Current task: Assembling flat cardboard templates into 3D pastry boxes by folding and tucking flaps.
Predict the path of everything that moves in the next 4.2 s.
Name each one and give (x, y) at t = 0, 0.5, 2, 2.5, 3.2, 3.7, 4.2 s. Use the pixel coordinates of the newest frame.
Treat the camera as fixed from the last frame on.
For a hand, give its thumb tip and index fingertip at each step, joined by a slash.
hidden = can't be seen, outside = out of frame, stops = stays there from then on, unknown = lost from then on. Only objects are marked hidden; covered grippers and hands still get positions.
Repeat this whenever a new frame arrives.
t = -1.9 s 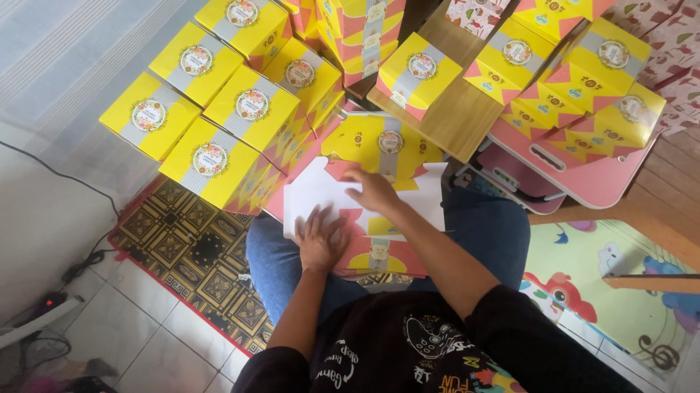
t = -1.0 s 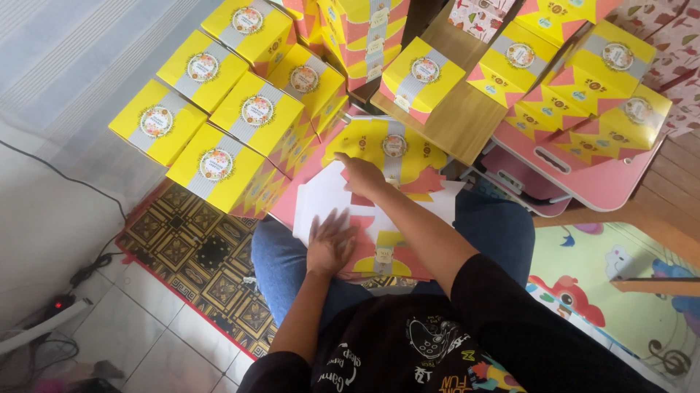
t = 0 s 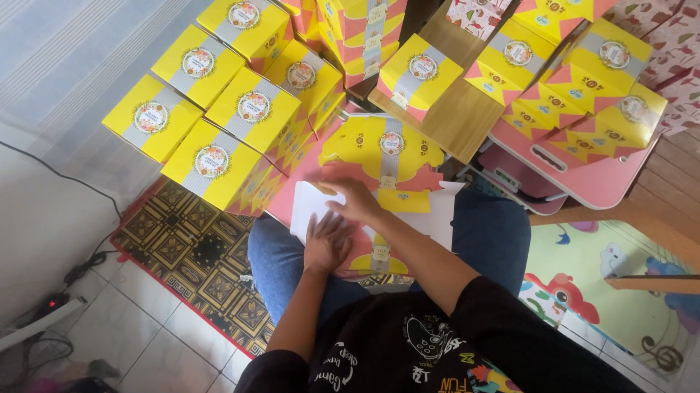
left hand: (350, 238)/(353, 227) (350, 236)/(349, 223) (345, 233)/(350, 217) (327, 219)/(325, 200) (330, 189)/(314, 181) (333, 177)/(336, 165) (378, 186)/(365, 160)
right hand: (328, 202)/(320, 182) (324, 199)/(324, 195) (354, 187)/(355, 183) (396, 170)/(401, 168) (399, 175)/(393, 158) (394, 177)/(388, 160) (387, 178)/(387, 159)

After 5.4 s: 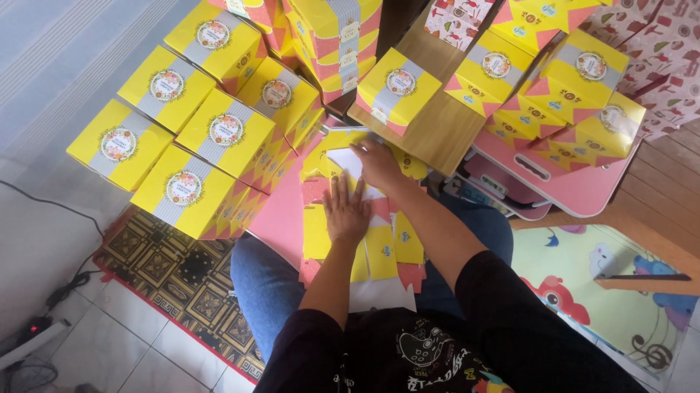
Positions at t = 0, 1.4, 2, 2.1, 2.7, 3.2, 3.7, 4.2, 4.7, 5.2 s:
yellow and pink cardboard box template: (363, 229) (365, 232) (369, 234) (367, 234) (363, 235) (422, 205) (414, 235) (392, 229) (378, 219) (382, 227)
left hand: (366, 200)/(361, 177) (368, 201)/(361, 180) (354, 199)/(351, 180) (335, 200)/(334, 182) (338, 245)/(319, 229) (307, 244)/(309, 232) (313, 246)/(332, 231) (331, 226)/(297, 211) (331, 210)/(313, 187) (339, 207)/(341, 179)
right hand: (365, 168)/(350, 147) (361, 176)/(362, 158) (393, 245)/(394, 230) (390, 251)/(396, 234) (385, 253)/(396, 243) (413, 237)/(427, 229) (400, 247)/(404, 245) (362, 275)/(352, 264) (364, 182)/(378, 156) (378, 176)/(386, 166)

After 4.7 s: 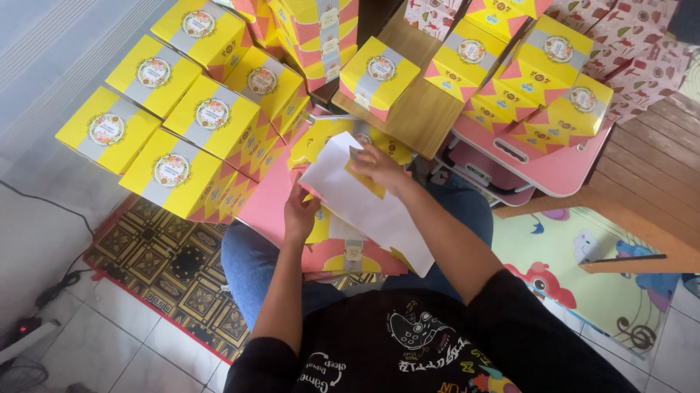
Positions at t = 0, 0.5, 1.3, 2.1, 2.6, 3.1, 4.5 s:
yellow and pink cardboard box template: (364, 203) (369, 210) (348, 211) (349, 211) (356, 209) (357, 207) (363, 206)
left hand: (319, 194)/(300, 172) (326, 190)/(327, 162) (304, 200)/(285, 195) (318, 238)/(322, 231) (338, 236)/(335, 233) (343, 226)/(348, 220) (283, 270)/(311, 252)
right hand: (350, 166)/(363, 143) (364, 162)/(372, 152) (406, 200)/(407, 190) (381, 269)/(383, 262) (363, 246)/(371, 241) (364, 225)/(365, 224) (371, 235)/(376, 230)

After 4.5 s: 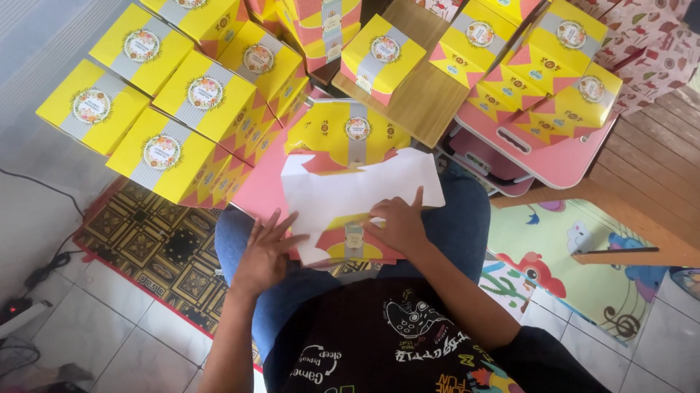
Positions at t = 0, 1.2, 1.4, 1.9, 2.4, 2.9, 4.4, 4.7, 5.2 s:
yellow and pink cardboard box template: (359, 193) (368, 189) (359, 192) (335, 211) (335, 207) (331, 208) (361, 187) (368, 196) (353, 194)
left hand: (277, 257)/(305, 239) (335, 228)/(336, 225) (328, 223)/(334, 225) (344, 218)/(353, 221) (351, 219)/(362, 220) (352, 221)/(367, 216) (350, 248)/(354, 216) (343, 242)/(342, 211) (346, 233)/(348, 221)
right hand: (366, 223)/(372, 219) (367, 204)/(360, 202) (358, 252)/(355, 240) (370, 254)/(371, 240) (377, 251)/(376, 240) (380, 245)/(379, 242) (384, 192)/(364, 172) (383, 193)/(382, 174) (364, 214)/(358, 207)

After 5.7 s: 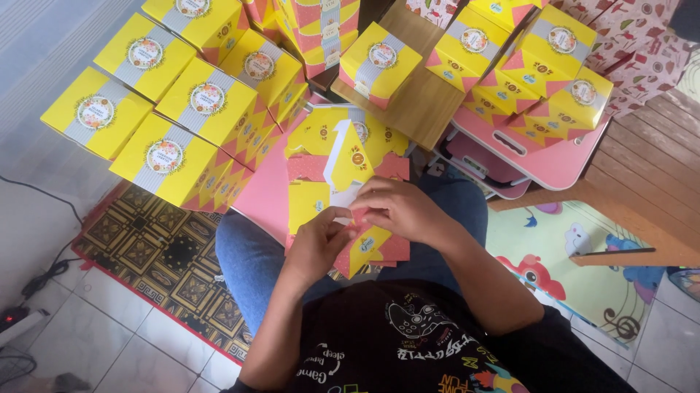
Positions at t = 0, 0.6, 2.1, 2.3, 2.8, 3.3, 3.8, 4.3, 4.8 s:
yellow and pink cardboard box template: (352, 196) (346, 204) (346, 176) (339, 176) (349, 184) (351, 193) (355, 196) (356, 199) (348, 204)
left hand: (352, 235)/(352, 218) (355, 233)/(321, 183) (339, 240)/(321, 209) (348, 238)/(274, 190) (377, 243)/(298, 203) (352, 222)/(336, 187) (352, 209)/(341, 188) (350, 208)/(336, 213) (341, 216)/(340, 214)
right hand: (366, 217)/(354, 210) (357, 222)/(351, 227) (373, 221)/(369, 215) (387, 201)/(372, 200) (366, 214)/(369, 205) (377, 219)/(378, 217) (385, 222)/(386, 216) (383, 205)/(389, 196) (371, 214)/(376, 208)

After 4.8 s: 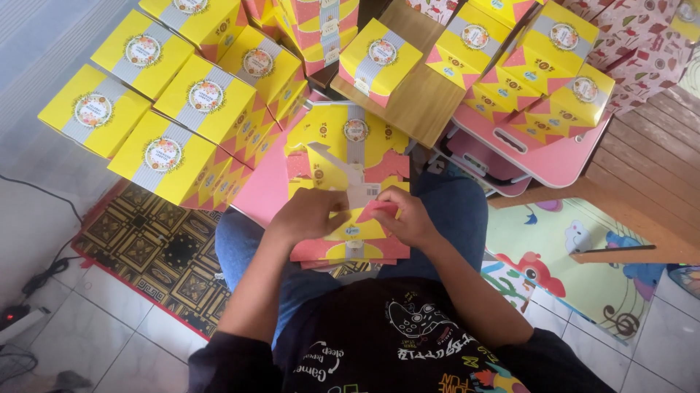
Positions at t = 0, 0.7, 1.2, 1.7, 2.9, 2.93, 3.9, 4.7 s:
left hand: (341, 215)/(340, 214) (346, 209)/(352, 204) (348, 210)/(355, 204) (350, 210)/(357, 204) (347, 205)/(359, 196) (348, 206)/(360, 195) (338, 191)/(338, 189) (336, 203)/(341, 191)
right hand: (371, 213)/(376, 207) (371, 208)/(375, 196) (369, 211)/(373, 202) (371, 210)/(367, 203) (369, 210)/(356, 194) (369, 210)/(356, 192) (355, 226)/(369, 204) (370, 216)/(356, 202)

